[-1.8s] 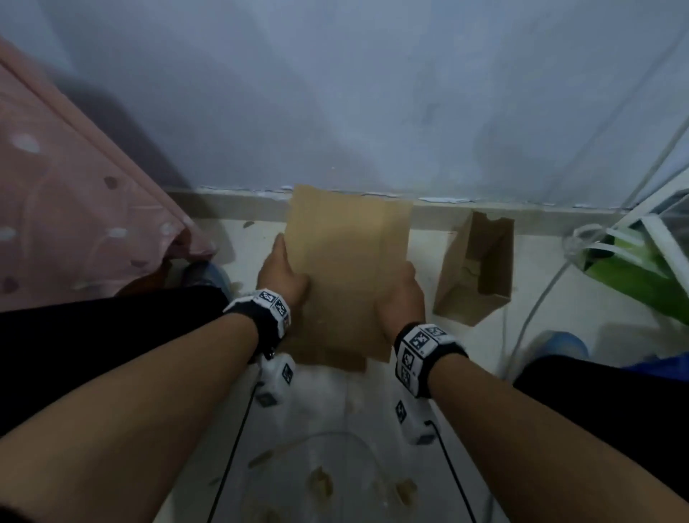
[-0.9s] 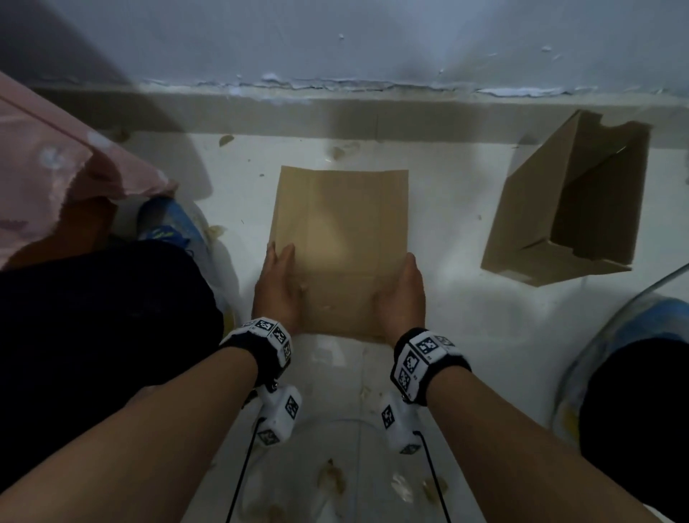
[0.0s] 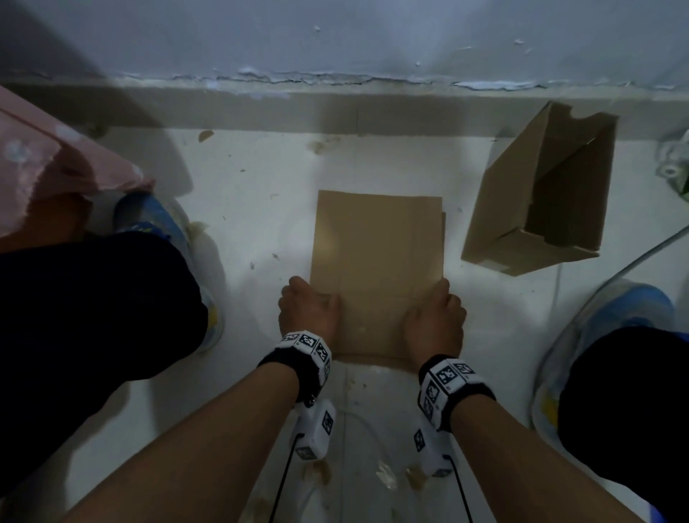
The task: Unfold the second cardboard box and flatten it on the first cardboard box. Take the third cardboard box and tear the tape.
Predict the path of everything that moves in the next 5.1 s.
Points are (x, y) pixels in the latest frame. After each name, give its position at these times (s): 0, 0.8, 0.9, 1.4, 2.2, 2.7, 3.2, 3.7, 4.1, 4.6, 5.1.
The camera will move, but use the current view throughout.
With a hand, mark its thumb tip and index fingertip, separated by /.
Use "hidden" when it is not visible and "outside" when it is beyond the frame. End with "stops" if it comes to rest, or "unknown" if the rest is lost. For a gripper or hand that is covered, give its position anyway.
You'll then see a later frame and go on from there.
flattened brown cardboard box: (377, 276) (370, 279) (374, 281) (378, 285) (378, 293) stops
flattened brown cardboard box: (444, 237) (441, 255) (444, 256) (449, 257) (450, 249) (450, 249) hidden hidden hidden hidden hidden
open-ended brown cardboard box with tape: (544, 192) (544, 192) (544, 192) (544, 192) (544, 192) (544, 192) (544, 192) (544, 192) (544, 192) (555, 190) (565, 195)
left hand: (335, 296)/(308, 289) (358, 325)/(352, 288) (360, 326)/(355, 289) (366, 341)/(363, 294) (364, 351)/(363, 302) (362, 351)/(360, 307) (403, 317)/(407, 275) (502, 298)/(527, 241) (501, 291)/(528, 233) (491, 301)/(526, 239) (484, 300)/(521, 245)
right hand: (419, 311)/(445, 281) (370, 331)/(389, 294) (371, 332)/(391, 294) (379, 341)/(401, 299) (385, 346)/(401, 302) (386, 354)/(400, 310) (440, 298)/(457, 261) (521, 272)/(545, 236) (534, 279)/(559, 242) (550, 293)/(550, 246) (544, 284)/(541, 249)

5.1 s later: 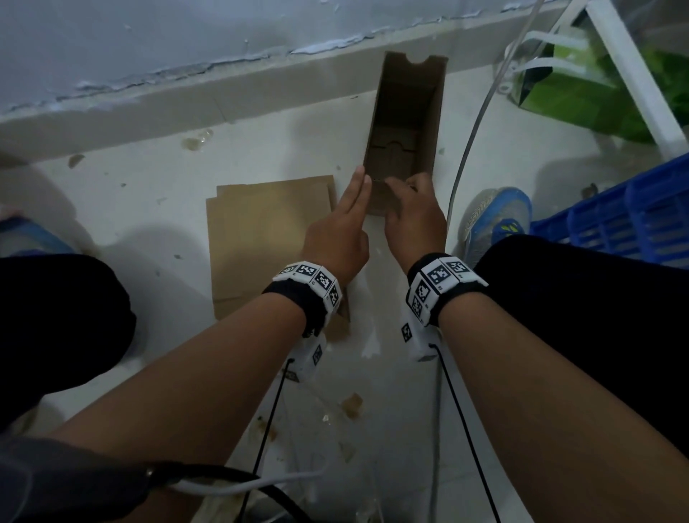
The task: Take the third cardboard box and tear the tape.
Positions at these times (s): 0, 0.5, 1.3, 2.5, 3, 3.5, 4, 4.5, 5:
open-ended brown cardboard box with tape: (405, 129) (401, 129) (366, 100) outside outside outside outside outside outside
left hand: (353, 237)/(366, 181) (355, 243)/(369, 190) (347, 169)/(284, 82) unknown
right hand: (397, 209)/(387, 180) (392, 197)/(385, 185) (370, 130)/(365, 117) unknown

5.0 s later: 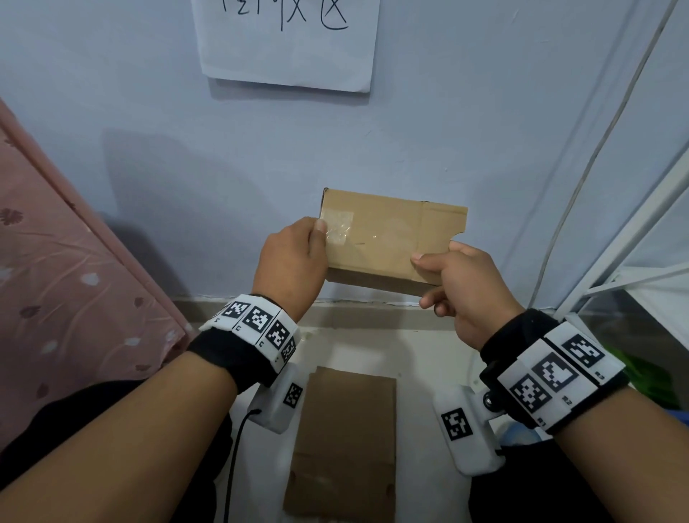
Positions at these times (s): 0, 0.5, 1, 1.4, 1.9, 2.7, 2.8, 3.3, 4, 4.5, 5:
open-ended brown cardboard box with tape: (392, 240) (391, 242) (387, 244) (386, 244) (383, 242) (399, 252) (399, 254) (390, 250) (383, 234) (410, 282) (415, 297)
left hand: (325, 218)/(326, 239) (327, 213)/(324, 250) (314, 210)/(310, 253) (307, 213)/(304, 253) (305, 211)/(302, 251) (328, 212)/(313, 258) (346, 220)/(331, 258) (358, 222)/(318, 198) (340, 211)/(311, 184) (386, 256)/(366, 225) (373, 247)/(376, 232)
right hand: (414, 254)/(446, 239) (413, 255)/(445, 240) (411, 257)/(443, 241) (412, 257)/(442, 239) (406, 258)/(422, 236) (431, 259)/(458, 240) (430, 259)/(457, 240) (426, 254)/(434, 256) (391, 263)/(445, 232) (353, 302)/(392, 215) (345, 309)/(391, 231)

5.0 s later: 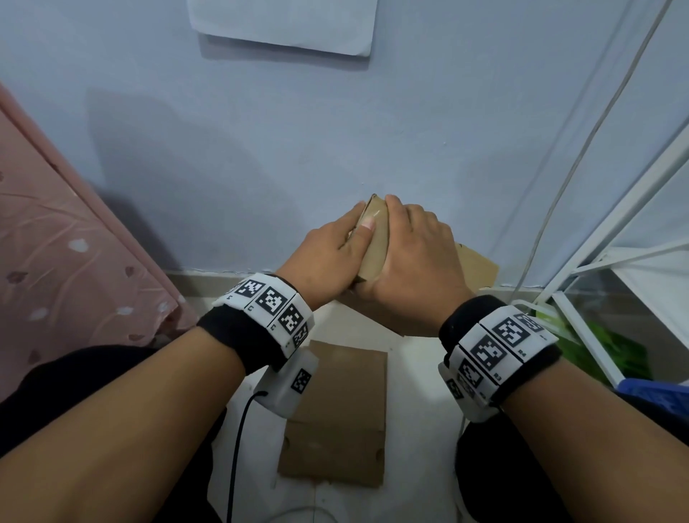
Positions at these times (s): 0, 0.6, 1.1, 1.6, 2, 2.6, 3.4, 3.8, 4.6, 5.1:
open-ended brown cardboard box with tape: (412, 266) (414, 270) (411, 274) (411, 276) (412, 274) (412, 281) (431, 263) (431, 271) stops
left hand: (372, 216)/(375, 202) (393, 239)/(379, 204) (378, 228)/(385, 214) (370, 220)/(375, 220) (388, 251)/(374, 215) (364, 237)/(376, 231) (366, 230)/(355, 242) (375, 249)/(360, 253) (343, 236)/(341, 221) (374, 239)/(369, 229)
right hand: (344, 276)/(390, 201) (347, 281)/(389, 202) (345, 286)/(384, 206) (354, 291)/(387, 205) (358, 294)/(389, 203) (354, 300)/(380, 210) (367, 297)/(390, 206) (377, 309)/(385, 218) (370, 300)/(396, 209) (376, 292)/(404, 202)

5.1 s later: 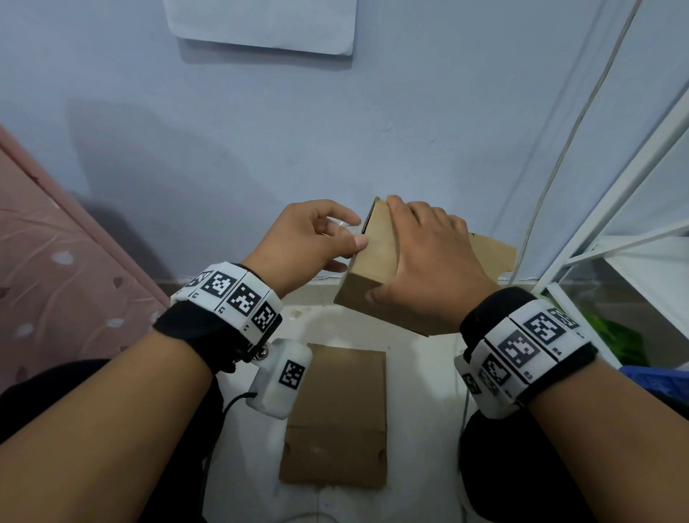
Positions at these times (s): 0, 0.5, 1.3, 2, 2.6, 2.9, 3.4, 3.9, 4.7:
open-ended brown cardboard box with tape: (420, 269) (406, 261) (413, 259) (414, 257) (408, 250) (399, 243) (390, 238) (385, 228) (379, 235)
left hand: (363, 237)/(358, 228) (346, 219)/(357, 221) (352, 220)/(357, 222) (353, 230)/(349, 221) (350, 219)/(350, 208) (348, 203)/(345, 197) (359, 177)/(336, 178) (341, 170)/(305, 158) (344, 176)/(310, 188)
right hand: (367, 291)/(391, 199) (357, 287)/(387, 189) (361, 289)/(389, 192) (362, 289)/(390, 193) (359, 285)/(394, 185) (358, 276)/(397, 176) (346, 285)/(386, 177) (343, 276)/(390, 168) (352, 284)/(394, 169)

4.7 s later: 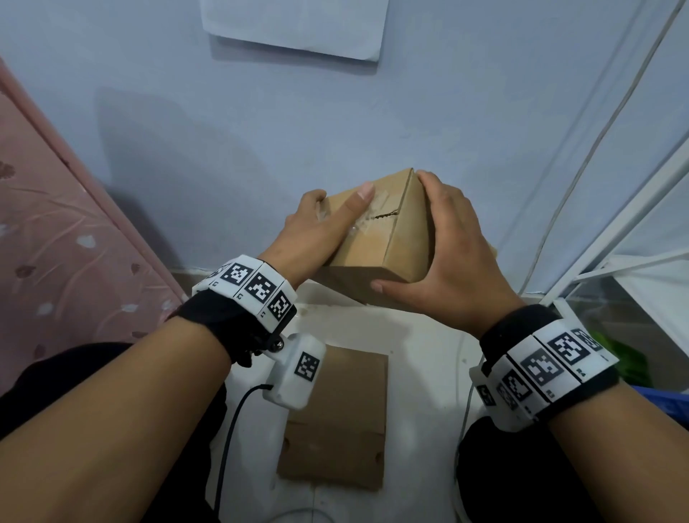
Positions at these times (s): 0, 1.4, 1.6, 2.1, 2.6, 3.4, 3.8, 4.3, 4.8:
open-ended brown cardboard box with tape: (398, 239) (404, 246) (407, 246) (416, 249) (412, 253) (417, 257) (417, 256) (406, 253) (408, 245)
left hand: (371, 180)/(331, 189) (341, 200)/(342, 188) (359, 206)/(359, 225) (376, 222)/(365, 231) (366, 227)/(364, 235) (355, 234)/(352, 225) (356, 237)/(361, 237) (372, 205)/(341, 235) (380, 192)/(334, 217)
right hand: (370, 286)/(418, 177) (369, 283)/(413, 182) (372, 281)/(413, 185) (374, 281)/(411, 193) (375, 290)/(408, 196) (374, 294)/(406, 199) (375, 295)/(406, 199) (371, 287)/(410, 190) (370, 283)/(415, 182)

